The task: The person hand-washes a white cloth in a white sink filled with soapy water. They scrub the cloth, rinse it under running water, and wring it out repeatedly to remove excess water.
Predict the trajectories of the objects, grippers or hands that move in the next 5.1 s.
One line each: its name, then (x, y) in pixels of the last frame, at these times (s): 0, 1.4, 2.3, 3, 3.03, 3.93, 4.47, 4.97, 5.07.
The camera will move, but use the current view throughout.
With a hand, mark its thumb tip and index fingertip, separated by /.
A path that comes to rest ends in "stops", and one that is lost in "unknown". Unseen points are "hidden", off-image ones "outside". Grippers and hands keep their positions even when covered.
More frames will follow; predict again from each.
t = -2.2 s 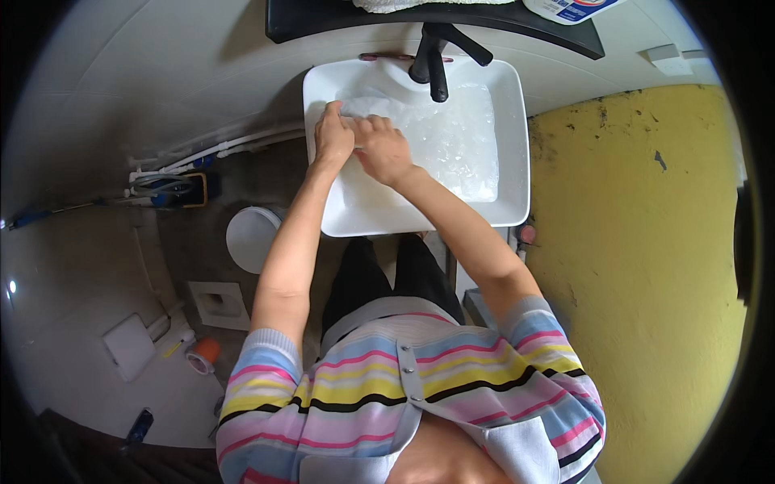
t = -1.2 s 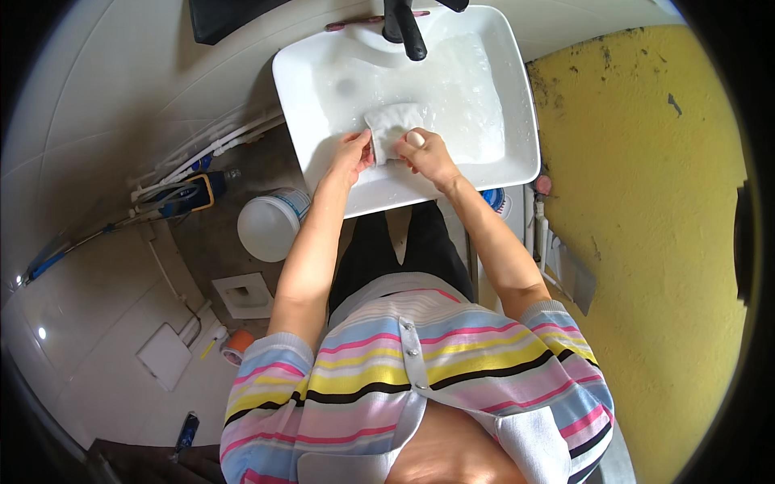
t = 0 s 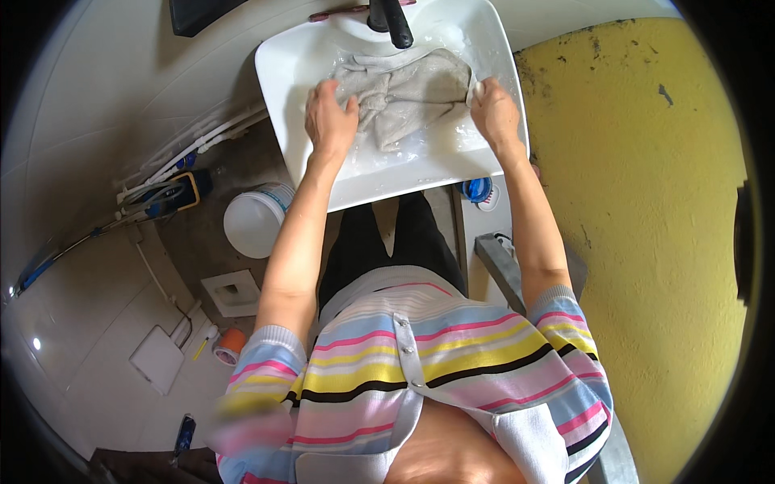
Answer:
white cloth: (406, 97) (409, 98) (396, 102) (408, 108) (413, 109) (390, 126) (394, 127) (401, 86) (392, 93)
white oval soap bar: (480, 91) (391, 133) (348, 115) hidden hidden (420, 128) (445, 142) (370, 106) hidden
left hand: (352, 99)/(337, 89) (342, 112)/(341, 112) (313, 95)/(340, 79) (349, 94)/(379, 85) (343, 94)/(372, 84) (367, 89)/(395, 91) (340, 93)/(364, 85) (366, 96)/(393, 84) (370, 101)/(396, 88)
right hand: (477, 97)/(481, 92) (373, 143)/(375, 129) (419, 135)/(406, 144) (364, 110)/(367, 92) (361, 116)/(362, 94) (443, 96)/(420, 101) (462, 119)/(448, 109) (374, 92)/(385, 73) (395, 72)/(403, 59)

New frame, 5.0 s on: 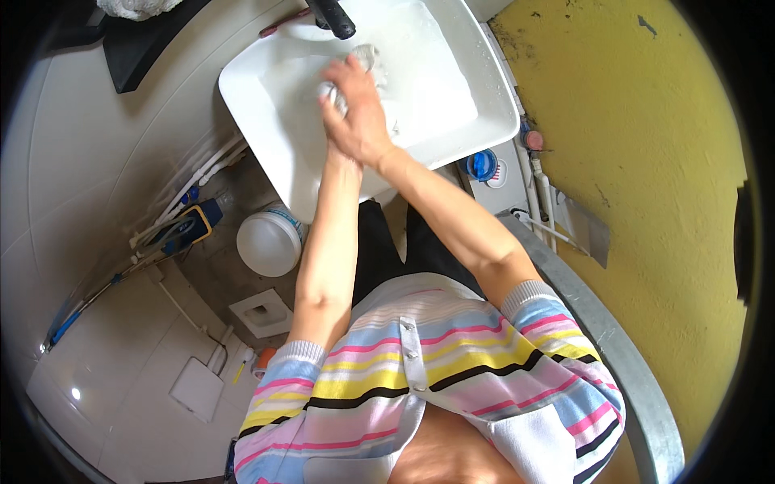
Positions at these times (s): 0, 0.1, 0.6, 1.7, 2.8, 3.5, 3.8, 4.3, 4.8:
white cloth: (367, 73) (360, 82) (354, 97) (342, 93) (382, 104) (373, 103) (364, 113) (386, 105) (331, 105)
white oval soap bar: (338, 100) hidden hidden (327, 108) hidden (354, 110) (326, 138) (338, 122) (351, 107)
left hand: (335, 92)/(361, 73) (340, 95)/(364, 77) (353, 76)/(350, 58) (305, 88)/(323, 67) (328, 97)/(350, 76) (336, 95)/(351, 81) (308, 119)/(324, 106) (306, 87)/(329, 71) (313, 88)/(331, 72)
right hand: (338, 85)/(345, 64) (355, 60)/(363, 46) (373, 75)/(362, 67) (366, 106)/(377, 109) (338, 109)/(332, 80) (418, 57)/(391, 66) (392, 68)/(378, 74) (326, 103)/(311, 80) (346, 102)/(322, 76)

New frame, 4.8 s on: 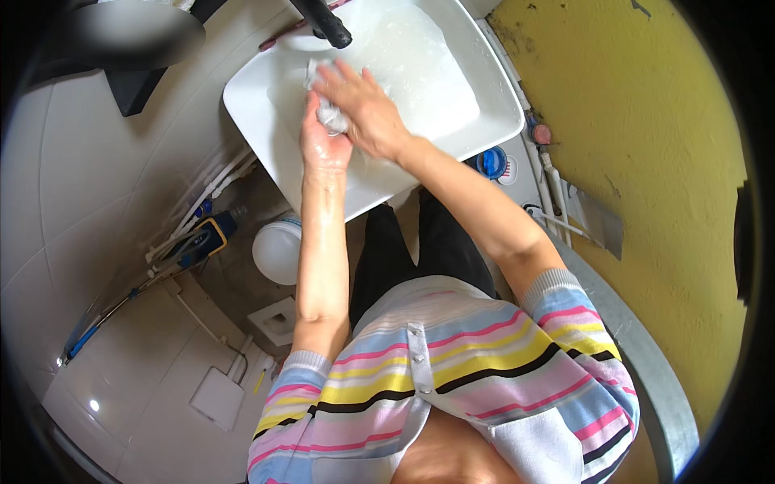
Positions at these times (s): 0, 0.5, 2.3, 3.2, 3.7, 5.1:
white cloth: (332, 106) (373, 100) (376, 99) (360, 103) hidden (413, 115)
white oval soap bar: (351, 108) (363, 92) (352, 82) (416, 84) hidden (371, 93)
left hand: (312, 92)/(329, 75) (343, 79)/(358, 69) (327, 80)/(345, 66) (303, 75)/(340, 57) (321, 84)/(358, 58) (331, 67)/(358, 59)
right hand: (346, 102)/(320, 79) (369, 47)/(358, 44) (392, 45)/(382, 50) (412, 65)/(405, 53) (332, 77)/(329, 61) (356, 78)/(352, 62)

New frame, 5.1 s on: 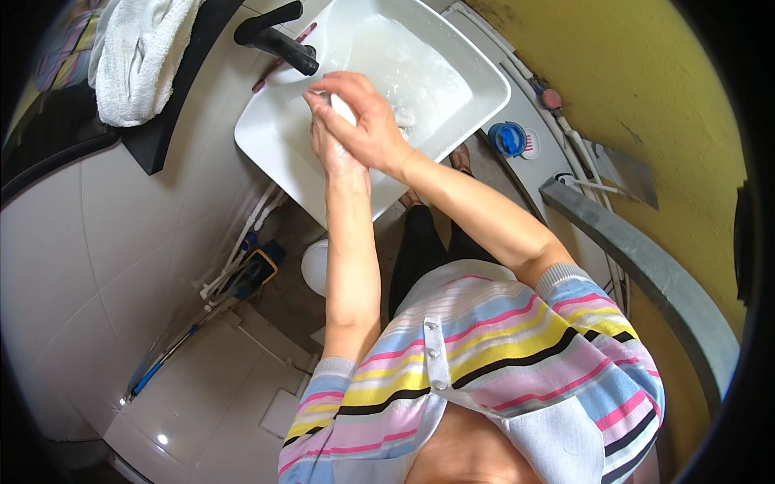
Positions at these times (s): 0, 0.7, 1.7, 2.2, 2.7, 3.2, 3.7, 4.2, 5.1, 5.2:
white cloth: (397, 117) (337, 123) (319, 148) (258, 190) (332, 141) (348, 128) (404, 136) (399, 135) (410, 130) (414, 116)
white oval soap bar: (343, 110) hidden (544, 140) (525, 155) (525, 149) (525, 139) stops
left hand: (308, 97)/(334, 82) (300, 98)/(329, 84) (246, 126)/(237, 133) (251, 176)/(201, 158) (275, 126)/(277, 116) (307, 113)/(318, 103) (371, 75)/(390, 73) (373, 73)/(392, 76) (382, 74)/(403, 70) (374, 58)/(396, 52)
right hand: (330, 101)/(324, 88) (337, 94)/(324, 92) (550, 131)/(541, 127) (524, 156)/(522, 159) (562, 107)/(556, 104) (363, 93)/(366, 104) (365, 69)/(372, 73) (370, 84)/(382, 93) (356, 61)/(368, 64) (364, 38)/(379, 41)

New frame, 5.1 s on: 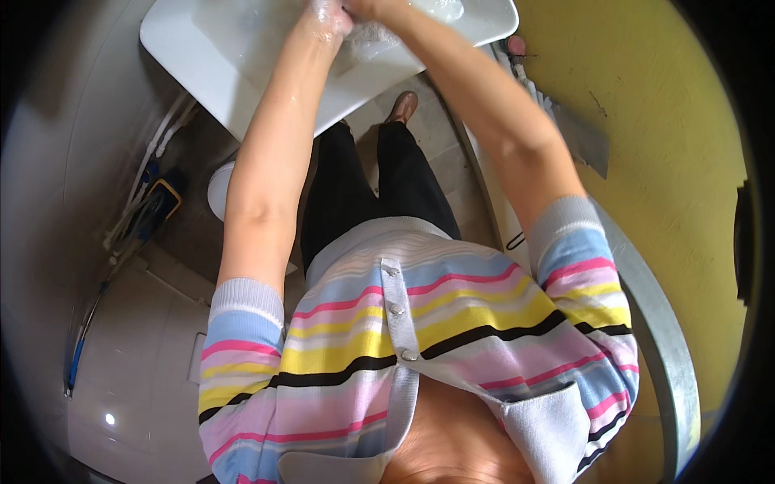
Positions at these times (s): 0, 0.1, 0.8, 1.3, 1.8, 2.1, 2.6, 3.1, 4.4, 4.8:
white cloth: (369, 36) (381, 21) (377, 31) (391, 4) outside outside outside (365, 8) outside (355, 4)
right hand: outside outside outside outside outside outside outside outside (303, 12)/(308, 3) outside

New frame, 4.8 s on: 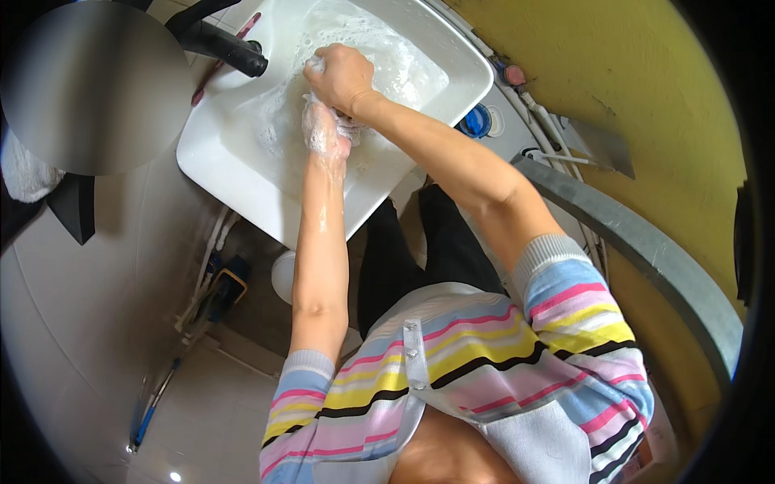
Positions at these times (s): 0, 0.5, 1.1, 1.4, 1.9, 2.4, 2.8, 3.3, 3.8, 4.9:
white cloth: (339, 111) (355, 105) (338, 67) (330, 103) (298, 95) (355, 101) (323, 106) (299, 119) (312, 97) (329, 94)
left hand: (310, 82)/(334, 68) (306, 87)/(330, 71) (315, 88)/(321, 81) (272, 93)/(307, 82) (277, 95)/(307, 81) (277, 99)/(301, 91) (271, 103)/(276, 92) (259, 101)/(287, 79) (284, 92)/(309, 76) (300, 102)/(336, 90)
right hand: (299, 87)/(306, 83) (281, 121)/(294, 116) (315, 22)/(315, 30) (299, 128)/(302, 118) (285, 93)/(298, 90) (278, 95)/(294, 89) (332, 97)/(324, 77) (294, 132)/(293, 112) (292, 89)/(300, 72) (320, 88)/(331, 85)

